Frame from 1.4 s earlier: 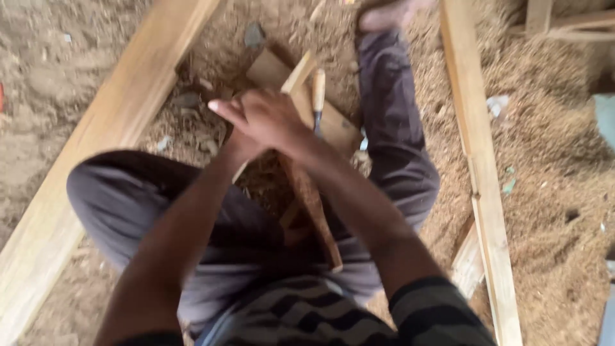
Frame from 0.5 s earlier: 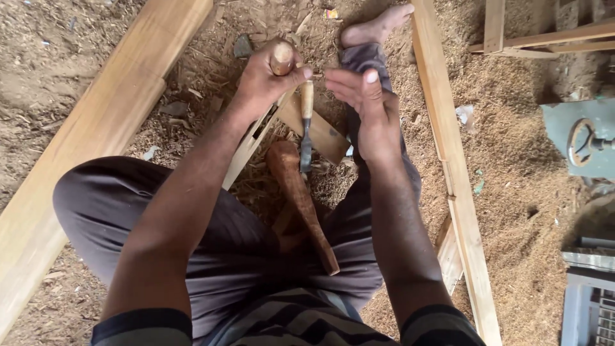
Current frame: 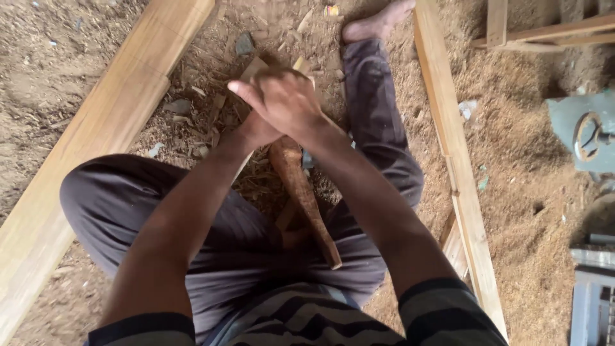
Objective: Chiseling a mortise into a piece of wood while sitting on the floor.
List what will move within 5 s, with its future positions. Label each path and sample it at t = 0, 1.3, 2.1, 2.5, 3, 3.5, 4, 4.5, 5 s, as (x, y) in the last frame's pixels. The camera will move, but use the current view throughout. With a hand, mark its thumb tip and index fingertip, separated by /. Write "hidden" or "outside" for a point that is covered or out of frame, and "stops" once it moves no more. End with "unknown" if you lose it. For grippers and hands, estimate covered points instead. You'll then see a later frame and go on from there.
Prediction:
narrow chisel with brown handle: hidden (277, 103) hidden hidden hidden hidden (319, 88) (286, 89) (285, 81)
left hand: (294, 101)/(304, 102) (302, 111)/(296, 102) (300, 101)/(301, 87) (291, 110)/(296, 94) (306, 113)/(305, 100) (304, 121)/(306, 102) (281, 64)/(259, 28) (303, 72)/(305, 75) (308, 89)/(298, 81)
right hand: (238, 81)/(261, 89) (257, 72)/(263, 69) (238, 76)/(254, 84) (233, 79)/(262, 94) (259, 75)/(277, 84) (278, 81)/(284, 91) (311, 112)/(312, 105) (297, 111)/(289, 115) (323, 141)/(319, 135)

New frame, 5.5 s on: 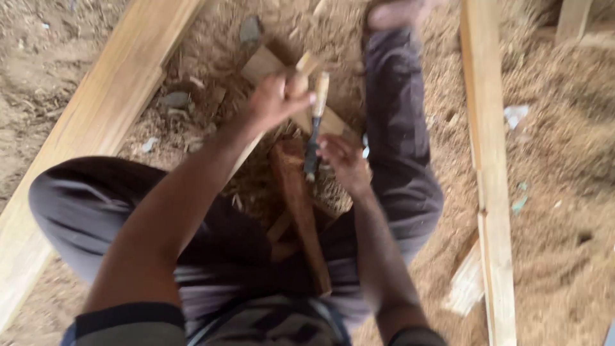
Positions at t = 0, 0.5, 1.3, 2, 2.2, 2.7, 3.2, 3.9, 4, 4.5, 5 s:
narrow chisel with brown handle: (297, 88) (310, 78) (313, 85) (347, 116) (330, 112) (297, 100) (297, 100) (297, 100) (297, 100) (297, 100) hidden
wide chisel with pale handle: (316, 123) (316, 123) (316, 123) (316, 123) (316, 123) (322, 118) (326, 116) (281, 127) (279, 127) (265, 125) (249, 127)
wooden rail with mortise slot: (248, 152) (248, 152) (248, 152) (249, 142) (249, 146) (239, 143) stops
left hand: (313, 100)/(301, 95) (312, 88)/(308, 80) (319, 91)/(314, 84) (271, 140)/(248, 133) (248, 129)/(240, 123) (212, 40)/(210, 37) (235, 45)/(225, 39) (333, 122)/(318, 105) (330, 119)/(316, 108) (309, 111)/(295, 109) (310, 111)/(296, 99)
right hand: (324, 144)/(321, 139) (321, 149)/(318, 144) (320, 149)/(318, 144) (341, 139)/(343, 131) (346, 135)/(354, 120) (312, 141)/(328, 123) (324, 130)/(326, 127) (360, 106)/(363, 107) (345, 87)/(352, 84) (236, 48)/(230, 35) (222, 96)/(245, 108)

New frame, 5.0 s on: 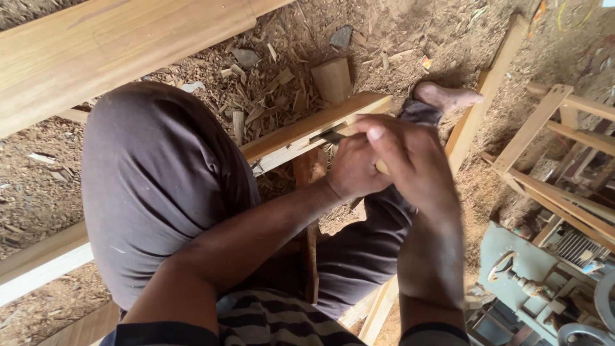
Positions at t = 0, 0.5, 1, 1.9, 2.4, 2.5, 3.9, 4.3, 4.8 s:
wide chisel with pale handle: (360, 157) (352, 156) (359, 165) (343, 155) (372, 164) (372, 164) (381, 153) (379, 172) (377, 150)
left hand: (404, 169)/(396, 150) (387, 166)/(383, 157) (397, 177)/(396, 160) (393, 162)/(382, 152) (413, 188)/(412, 173) (414, 184)/(411, 170) (423, 176)/(414, 157) (419, 194)/(417, 179) (420, 165)/(408, 150)
right hand: (377, 129)/(367, 139) (370, 128)/(356, 132) (387, 132)/(367, 136) (365, 130)/(356, 129) (421, 144)/(392, 147) (421, 141)/(393, 144) (447, 149)/(416, 140) (475, 144)/(430, 138) (460, 145)/(422, 132)

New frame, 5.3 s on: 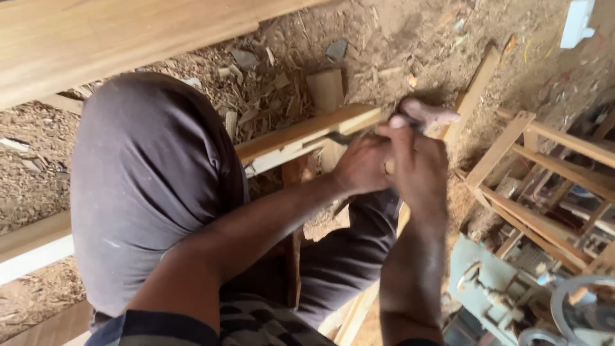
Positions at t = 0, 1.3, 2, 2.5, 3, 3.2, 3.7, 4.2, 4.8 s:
wide chisel with pale handle: (363, 154) (343, 149) (363, 164) (351, 159) (356, 163) (344, 158) (343, 159) (333, 161) (356, 170)
left hand: (407, 173)/(407, 150) (380, 164)/(382, 150) (394, 183)/(399, 167) (384, 172)/(387, 158) (388, 181)/(391, 166) (382, 167)/(382, 155) (368, 166)/(373, 155) (374, 169)/(372, 159) (387, 190)/(392, 174)
right hand: (409, 124)/(387, 133) (374, 128)/(370, 121) (432, 148)/(405, 138) (389, 140)/(377, 136) (417, 145)/(392, 141) (393, 140)/(374, 137) (373, 143)/(361, 135) (366, 143)/(354, 140) (434, 164)/(403, 152)

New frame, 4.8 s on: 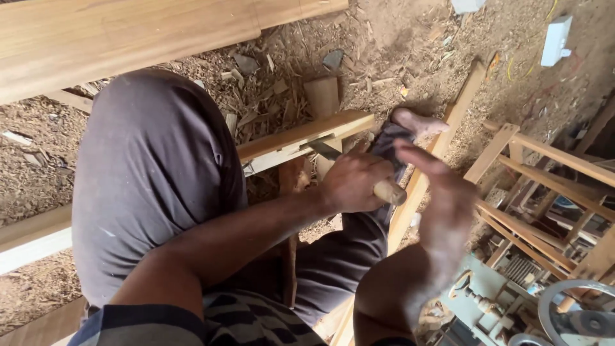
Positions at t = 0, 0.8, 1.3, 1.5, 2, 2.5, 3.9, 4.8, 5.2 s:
wide chisel with pale handle: (356, 171) (339, 160) (328, 160) (353, 161) (348, 159) (352, 160) (355, 159) (335, 154) (353, 157)
left hand: (385, 191)/(390, 176) (372, 173)/(375, 159) (362, 177)/(364, 162) (384, 185)/(387, 171) (377, 172)/(386, 157) (389, 181)/(393, 163) (385, 175)/(393, 160) (394, 184)/(397, 167) (389, 173)/(394, 158)
right hand: (432, 164)/(402, 152) (374, 140)/(357, 140) (347, 140)/(339, 144) (389, 149)/(371, 145) (379, 139)/(364, 140) (375, 140)/(366, 151) (397, 128)/(378, 138) (363, 134)/(358, 143) (390, 126)/(372, 137)

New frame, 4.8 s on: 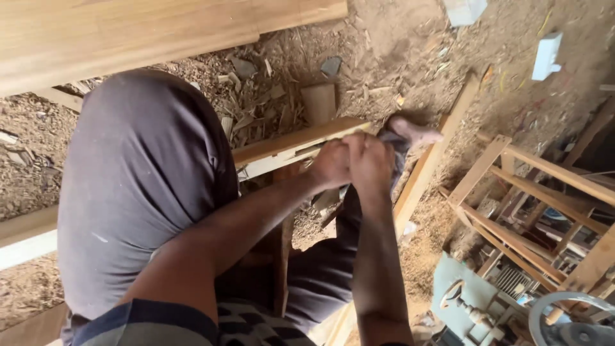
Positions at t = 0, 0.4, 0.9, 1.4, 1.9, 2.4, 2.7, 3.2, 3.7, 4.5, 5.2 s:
wide chisel with pale handle: (334, 157) (352, 160) (351, 158) (347, 164) (347, 161) (356, 160) (365, 172) (344, 164) (331, 156) (421, 137) (375, 127)
left hand: (391, 188)/(395, 171) (387, 176)/(392, 161) (390, 171)/(392, 159) (383, 172)/(381, 162) (389, 178)/(388, 165) (390, 178)/(389, 168) (398, 196)/(402, 183) (375, 184)/(383, 173) (368, 174)/(366, 162) (436, 166)/(438, 134) (386, 147)/(382, 137)
right hand: (362, 137)/(356, 146) (390, 130)/(372, 141) (393, 126)/(375, 138) (386, 131)/(376, 146) (389, 139)/(374, 147) (378, 139)/(370, 147) (399, 171)/(388, 170) (391, 140)/(371, 146) (352, 142)/(344, 148) (389, 206)/(378, 191) (463, 233)/(452, 210)

